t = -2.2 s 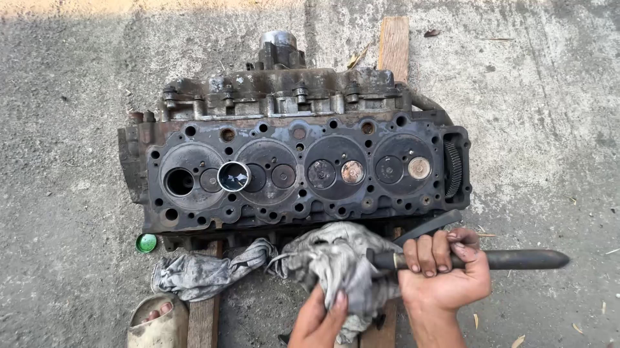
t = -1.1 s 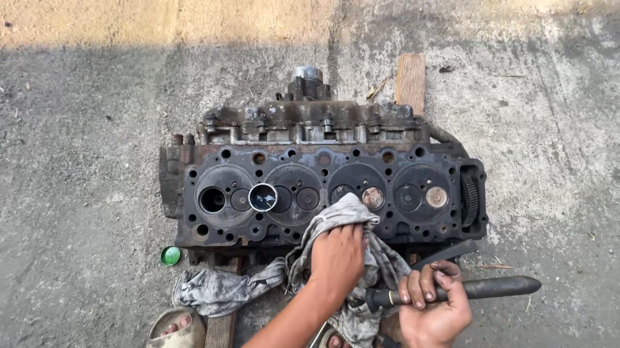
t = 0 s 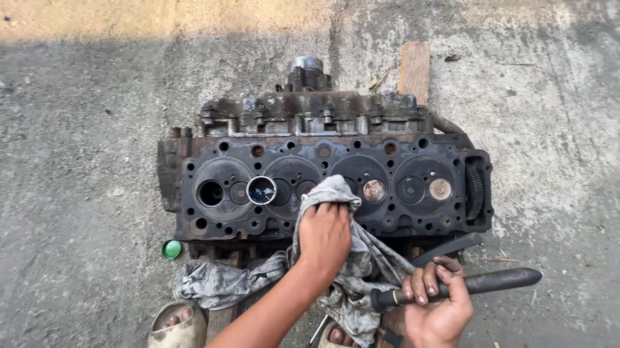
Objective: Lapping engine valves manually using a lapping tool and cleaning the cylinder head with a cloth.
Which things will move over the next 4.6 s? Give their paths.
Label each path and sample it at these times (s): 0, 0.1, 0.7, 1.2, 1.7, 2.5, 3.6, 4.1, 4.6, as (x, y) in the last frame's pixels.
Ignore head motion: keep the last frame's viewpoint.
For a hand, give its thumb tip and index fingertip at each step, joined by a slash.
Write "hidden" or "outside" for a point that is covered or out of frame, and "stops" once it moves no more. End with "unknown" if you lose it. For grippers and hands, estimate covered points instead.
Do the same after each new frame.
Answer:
large stained grey cloth: (349, 263) (346, 258) (350, 264) (354, 277) (334, 303) (318, 292) outside outside outside
black suction-cup valve lapping stick: (457, 287) (458, 286) (451, 286) (432, 272) (378, 269) (451, 263) (360, 241) (389, 232) (398, 259)
left hand: (348, 217)/(339, 208) (345, 215)/(337, 206) (375, 234)/(362, 224) (361, 247)/(350, 245) (356, 286)/(342, 287) (316, 255)/(335, 252) (302, 239)/(342, 229) (354, 250)/(364, 238) (366, 260)/(375, 234)
right hand: (444, 272)/(442, 263) (443, 271)/(442, 261) (438, 272)/(436, 261) (406, 258)/(410, 239) (359, 280)/(356, 271) (436, 239)/(412, 253) (335, 261)/(340, 223) (351, 244)/(361, 214) (366, 238)/(364, 201)

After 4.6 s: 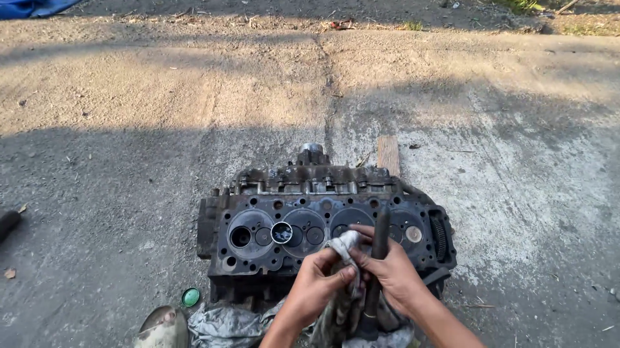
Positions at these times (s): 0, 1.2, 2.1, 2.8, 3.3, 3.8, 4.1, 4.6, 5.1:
large stained grey cloth: (351, 300) (348, 253) (343, 291) (325, 301) stops
black suction-cup valve lapping stick: (376, 271) (404, 271) (380, 226) (375, 216) (354, 231) (351, 228) (363, 225) (361, 233) (346, 205)
dark round engine valve: (341, 232) (341, 232) (341, 232) (341, 232) (341, 232) (341, 232) (341, 232) (341, 232) (328, 213)
left hand: (352, 273)/(358, 254) (350, 253)/(344, 253) (346, 338)/(342, 337) outside outside outside outside (298, 334)/outside (345, 190)/(350, 167)
right hand: (351, 253)/(349, 229) (390, 249)/(386, 243) (372, 223)/(371, 229) (368, 211)/(364, 212) (345, 222)/(346, 235) (344, 217)/(345, 232) (358, 215)/(358, 226) (352, 225)/(356, 237) (354, 197)/(346, 168)

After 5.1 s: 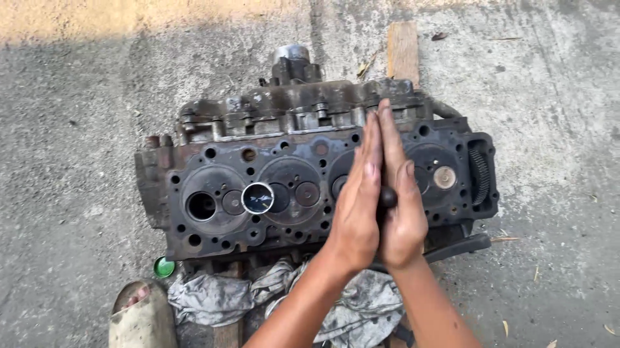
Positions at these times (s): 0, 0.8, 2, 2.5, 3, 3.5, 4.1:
black suction-cup valve lapping stick: (378, 195) (390, 181) (391, 198) (386, 198) (394, 219) (381, 208) (377, 196)
dark round engine valve: (342, 189) (345, 182) hidden (351, 194) stops
left hand: (374, 166)/(377, 119) (385, 163)/(392, 122) (353, 151)/(349, 136) (329, 229)/(340, 235) stops
right hand: (402, 199)/(375, 127) (406, 152)/(385, 110) (384, 193)/(374, 190) (378, 183)/(384, 207) (390, 204)/(388, 230) (378, 191)/(376, 216) (368, 171)/(374, 211)

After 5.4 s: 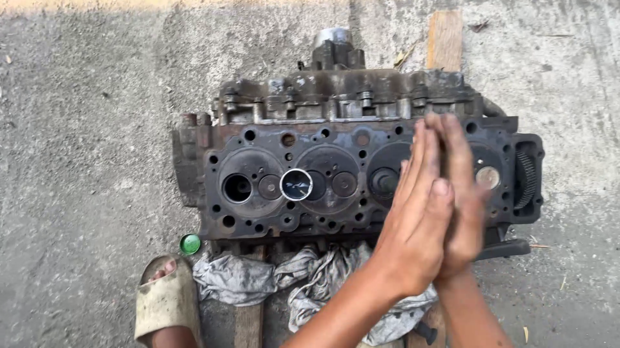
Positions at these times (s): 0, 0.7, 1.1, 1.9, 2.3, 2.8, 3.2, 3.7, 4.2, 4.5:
black suction-cup valve lapping stick: (421, 190) (391, 192) (404, 178) (427, 185) (418, 187) (414, 183) (425, 184) (431, 193) (412, 198) (421, 192)
left hand: (405, 163)/(406, 120) (394, 130)/(390, 98) (405, 133)/(392, 103) (337, 160)/(352, 143) (357, 180)/(369, 162) (368, 186)/(378, 166) (411, 177)/(403, 139) (447, 199)/(434, 150) (437, 171)/(433, 125) (433, 197)/(427, 153)
right hand: (470, 182)/(448, 115) (416, 209)/(410, 157) (445, 164)/(429, 109) (436, 163)/(432, 192) (428, 164)/(423, 190) (413, 166)/(409, 184) (506, 189)/(423, 138) (472, 149)/(461, 105) (442, 158)/(427, 116) (461, 144)/(448, 103)

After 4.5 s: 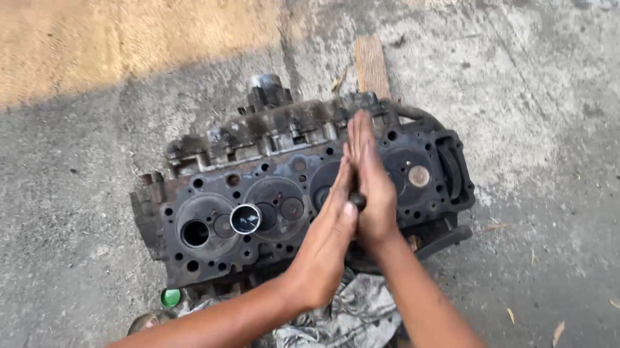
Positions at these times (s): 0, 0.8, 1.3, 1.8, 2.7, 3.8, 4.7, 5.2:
black suction-cup valve lapping stick: (349, 200) (341, 216) (319, 212) (337, 205) (335, 208) (331, 209) (341, 245) (336, 256)
dark round engine valve: (325, 198) (307, 201) (308, 196) (309, 192) (304, 194) (299, 198) (306, 241) (313, 271)
left hand: (347, 205)/(348, 163) (355, 201)/(359, 150) (324, 156)/(320, 115) (353, 204)/(349, 145) (359, 215)/(355, 165) (355, 207)/(353, 161) (366, 244)/(360, 191) unknown
right hand: (373, 149)/(359, 114) (368, 167)/(354, 132) (342, 224)/(342, 177) (373, 166)/(355, 132) (368, 169)/(362, 123) (382, 173)/(363, 137) (388, 172)/(366, 142) (515, 222)/(486, 193)

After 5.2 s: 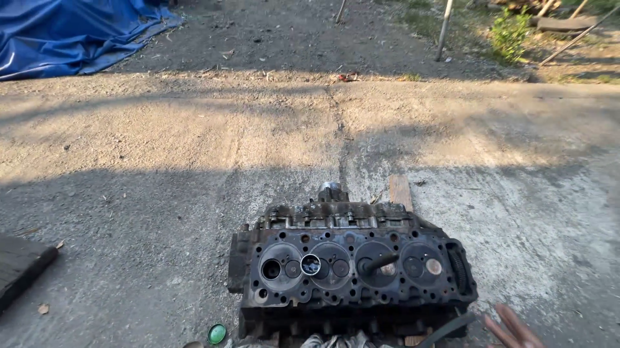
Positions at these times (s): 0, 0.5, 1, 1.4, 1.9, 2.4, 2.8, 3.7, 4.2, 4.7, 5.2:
black suction-cup valve lapping stick: (380, 263) (380, 263) (380, 263) (380, 263) (406, 253) (402, 242) (398, 230) (384, 231) (402, 231) (398, 244) (393, 245)
dark round engine valve: (365, 267) (365, 267) (365, 267) (370, 259) (375, 250) (381, 241) (377, 232) (379, 230) (381, 230) hidden hidden
right hand: (526, 319)/(499, 293) (542, 338)/(516, 323) (451, 267)/(451, 258) (403, 234)/(391, 216) (400, 237)/(380, 211) (396, 234)/(389, 206) (403, 223)/(391, 200) (390, 250)/(376, 224) (397, 230)/(387, 206) (395, 258)/(382, 230) (391, 252)/(379, 225)

